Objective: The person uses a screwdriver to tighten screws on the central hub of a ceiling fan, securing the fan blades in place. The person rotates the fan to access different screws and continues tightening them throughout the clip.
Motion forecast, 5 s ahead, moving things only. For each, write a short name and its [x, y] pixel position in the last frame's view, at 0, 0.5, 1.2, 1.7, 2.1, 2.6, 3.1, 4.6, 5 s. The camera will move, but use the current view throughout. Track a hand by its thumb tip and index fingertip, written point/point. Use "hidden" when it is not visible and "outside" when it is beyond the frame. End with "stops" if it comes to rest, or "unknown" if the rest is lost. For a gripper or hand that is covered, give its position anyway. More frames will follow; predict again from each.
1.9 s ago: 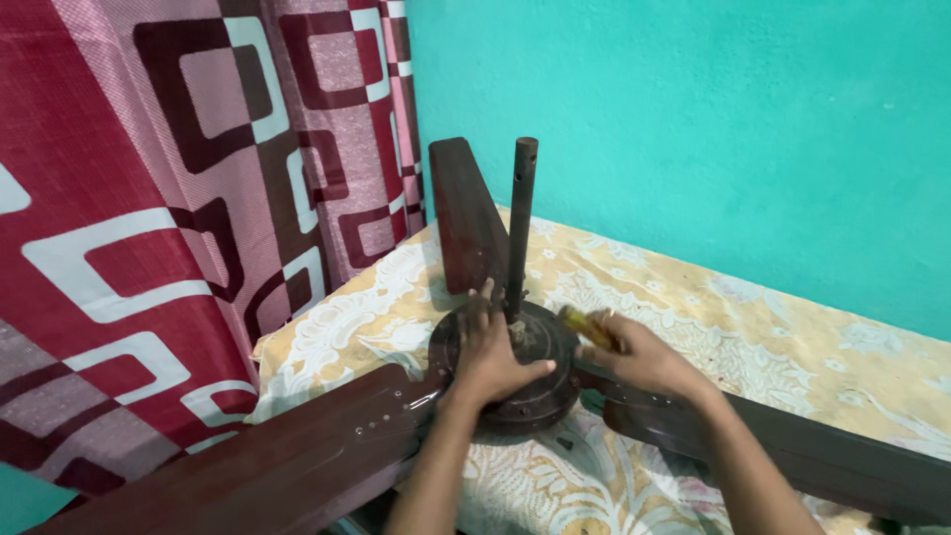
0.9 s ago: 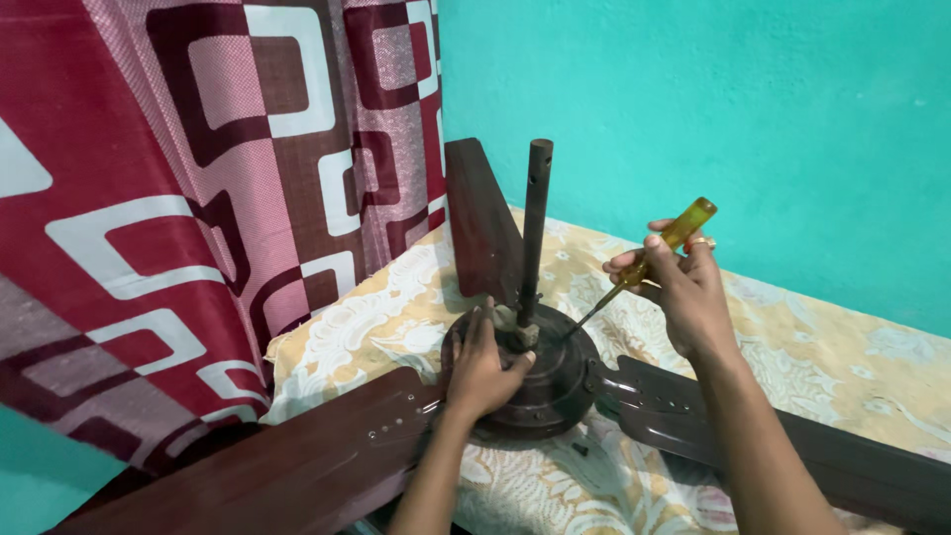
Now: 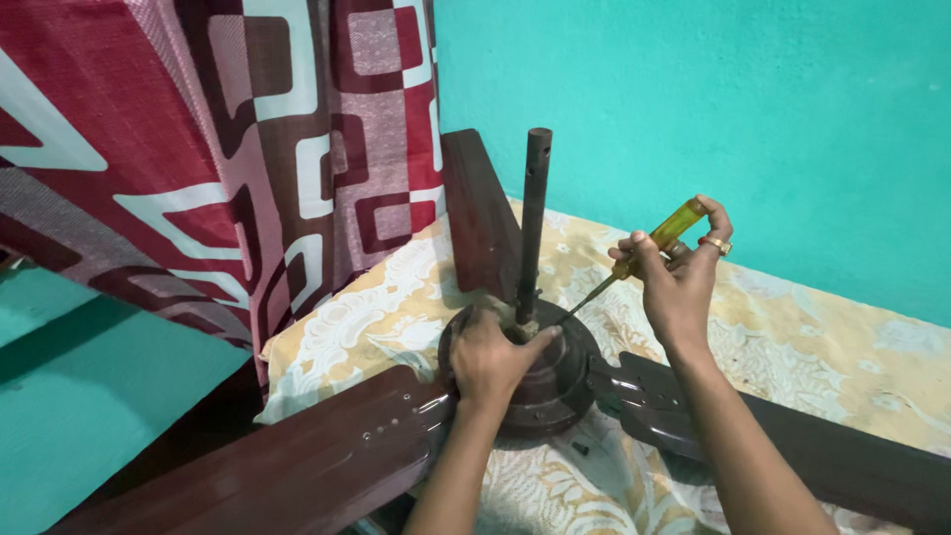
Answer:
yellow-handled screwdriver: [624, 267] [652, 265] [669, 301] [597, 361] [604, 368] [607, 374] [603, 363] [589, 258] [557, 244]
dark brown ceiling fan: [520, 369] [520, 366] [529, 362] [526, 371] [525, 377] [519, 378] [519, 377] [520, 388] [516, 373]
left hand: [554, 330]/[501, 319] [537, 331]/[498, 324] [557, 293]/[539, 297] [558, 292]/[530, 305] [561, 296]/[538, 311] [550, 290]/[531, 304] [547, 290]/[531, 309] [523, 357]/[505, 343] [524, 343]/[510, 324]
right hand: [642, 237]/[695, 201] [681, 226]/[732, 196] [703, 269]/[687, 274] [583, 309]/[579, 330] [581, 319]/[580, 342] [576, 329]/[576, 352] [569, 327]/[572, 337] [601, 213]/[597, 210] [563, 202]/[563, 200]

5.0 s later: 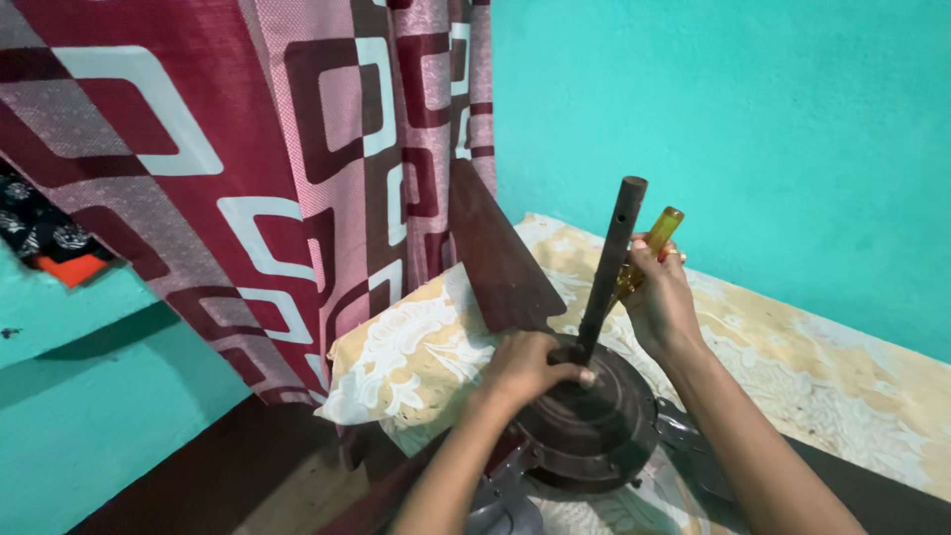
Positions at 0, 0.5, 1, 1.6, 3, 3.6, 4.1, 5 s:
yellow-handled screwdriver: [629, 282] [585, 266] [565, 240] [566, 245] [574, 251] [551, 243] [566, 248] [549, 242]
dark brown ceiling fan: [580, 409] [562, 400] [563, 386] [575, 385] [573, 385] [572, 382] stops
left hand: [590, 379]/[574, 358] [566, 382]/[555, 361] [498, 300]/[492, 275] [534, 334]/[515, 284] stops
right hand: [638, 242]/[637, 240] [593, 240]/[602, 223] [558, 225]/[571, 212] [556, 233]/[578, 217] [565, 240]/[580, 230] [542, 242]/[567, 177] [558, 252]/[570, 204] [549, 237]/[560, 180]

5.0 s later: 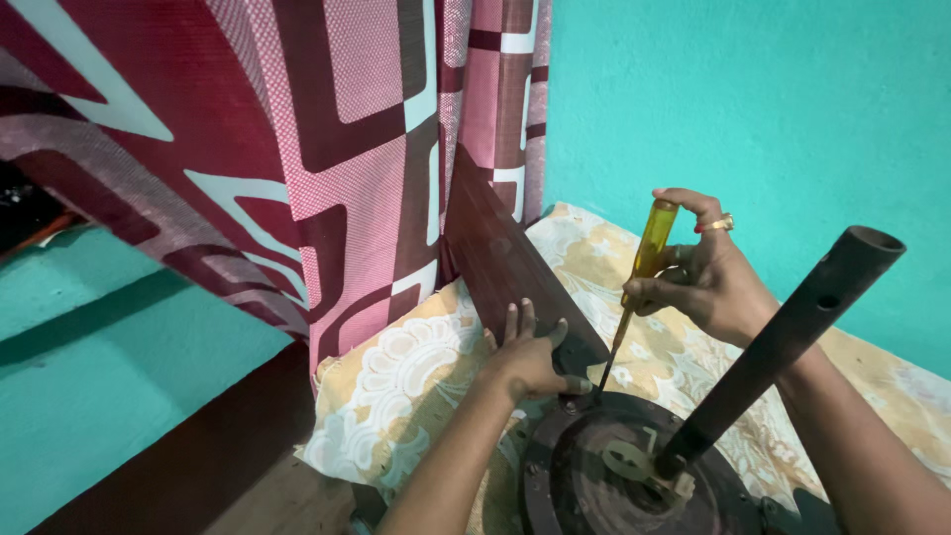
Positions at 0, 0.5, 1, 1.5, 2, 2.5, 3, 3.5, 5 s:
yellow-handled screwdriver: [635, 293] [666, 302] [685, 295] [684, 294] [676, 296] [680, 313] [680, 316] [668, 310] [679, 319]
left hand: [588, 396]/[561, 318] [661, 336]/[652, 264] [684, 307]/[673, 300] [679, 306]/[677, 289] [662, 307]/[674, 290] [657, 319]/[632, 259] [568, 348]/[558, 310] stops
right hand: [637, 286]/[660, 198] [683, 248]/[722, 221] [698, 257]/[740, 249] [691, 258]/[746, 240] [686, 262]/[735, 243] [705, 261]/[745, 257] [724, 244]/[748, 248] [694, 232]/[723, 230] [712, 247]/[737, 246]

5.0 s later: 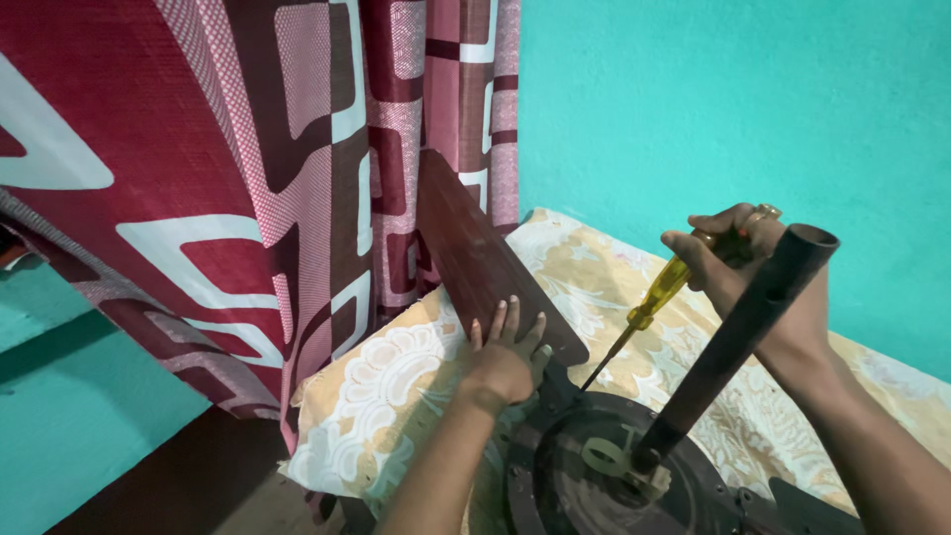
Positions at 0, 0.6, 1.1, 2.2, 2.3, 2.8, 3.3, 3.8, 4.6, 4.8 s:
left hand: [546, 349]/[539, 313] [549, 347]/[541, 313] [548, 350]/[542, 314] [546, 348]/[542, 315] [547, 348]/[544, 314] [546, 347]/[543, 313] [546, 347]/[543, 312] [547, 346]/[543, 312] [623, 335]/[605, 302] [659, 315]/[651, 299]
right hand: [671, 240]/[695, 238] [680, 248]/[712, 262] [688, 239]/[707, 233] [705, 210]/[705, 245] [709, 213]/[712, 245] [711, 215]/[712, 242] [718, 218]/[722, 244] [696, 221]/[702, 242] [683, 216]/[685, 229] [688, 217]/[685, 229]

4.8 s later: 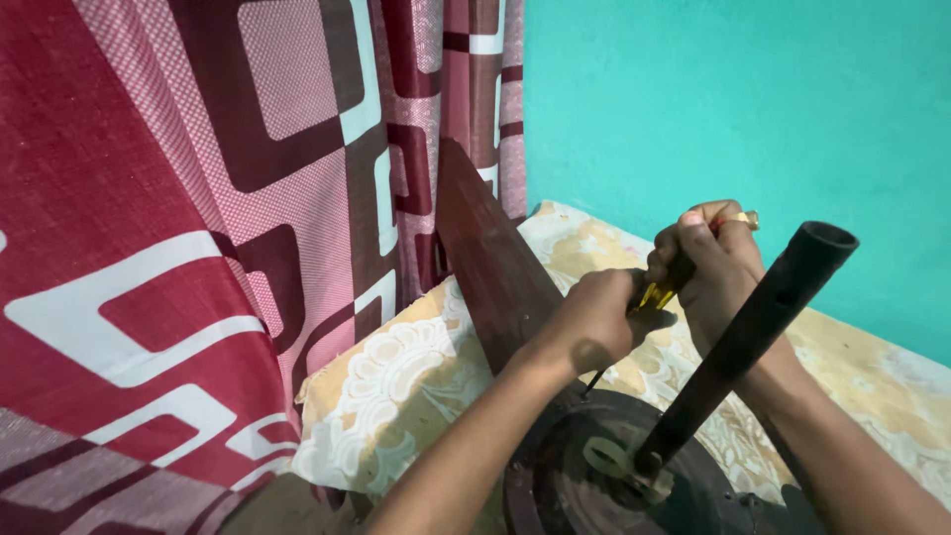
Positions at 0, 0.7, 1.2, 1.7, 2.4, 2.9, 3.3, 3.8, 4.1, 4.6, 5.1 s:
yellow-handled screwdriver: [654, 297] [658, 307] [656, 307] [655, 307] [651, 304] [633, 300] [623, 311] [608, 310] [607, 306] [622, 311] [664, 332]
dark brown ceiling fan: [620, 473] [620, 473] [620, 473] [620, 473] [620, 473] [620, 473] [620, 473] [609, 469] [599, 461] [605, 467] [607, 501]
left hand: [661, 317]/[653, 299] [653, 327]/[657, 307] [652, 326]/[660, 307] [663, 323]/[656, 306] [679, 319]/[650, 311] [653, 317]/[626, 304] [634, 337]/[606, 288] [531, 407]/[512, 367] [520, 409]/[505, 359] [525, 414]/[513, 372] [528, 411]/[511, 361]
right hand: [692, 213]/[689, 226] [704, 224]/[701, 235] [705, 225]/[705, 234] [695, 219]/[696, 239] [656, 247]/[703, 239] [647, 235]/[669, 217] [647, 250]/[661, 221] [671, 185]/[648, 248] [648, 196]/[651, 241] [696, 188]/[666, 245] [756, 251]/[723, 256]

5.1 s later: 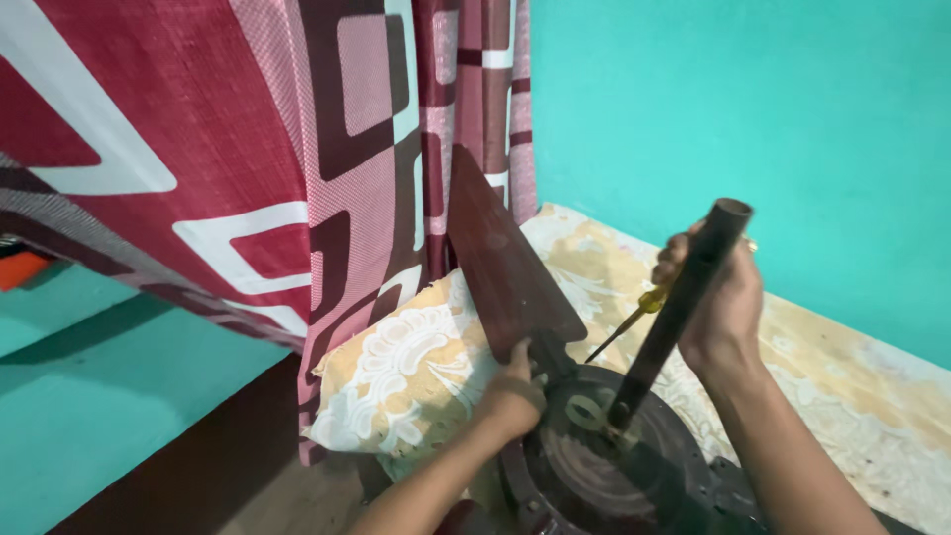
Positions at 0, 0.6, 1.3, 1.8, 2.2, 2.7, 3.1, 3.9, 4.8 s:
yellow-handled screwdriver: [652, 299] [833, 391] [661, 472] [653, 474] [648, 468] [636, 471] [641, 460] [649, 488] [616, 435]
dark brown ceiling fan: [605, 443] [612, 481] [613, 465] [617, 478] [617, 475] [613, 470] [621, 471] [620, 468] [631, 521]
left hand: [540, 376]/[527, 335] [557, 407]/[546, 365] [558, 418]/[557, 376] [570, 425]/[571, 373] [565, 425]/[565, 381] [564, 422]/[564, 377] [568, 426]/[566, 380] [569, 423]/[570, 380] [637, 415]/[623, 387]
right hand: [723, 233]/[699, 238] [929, 310]/outside [672, 392]/[706, 336] [654, 400]/[692, 353] [652, 393]/[685, 348] [630, 374]/[663, 342] [647, 368]/[668, 347] [703, 361]/[681, 381] [632, 354]/[656, 334]

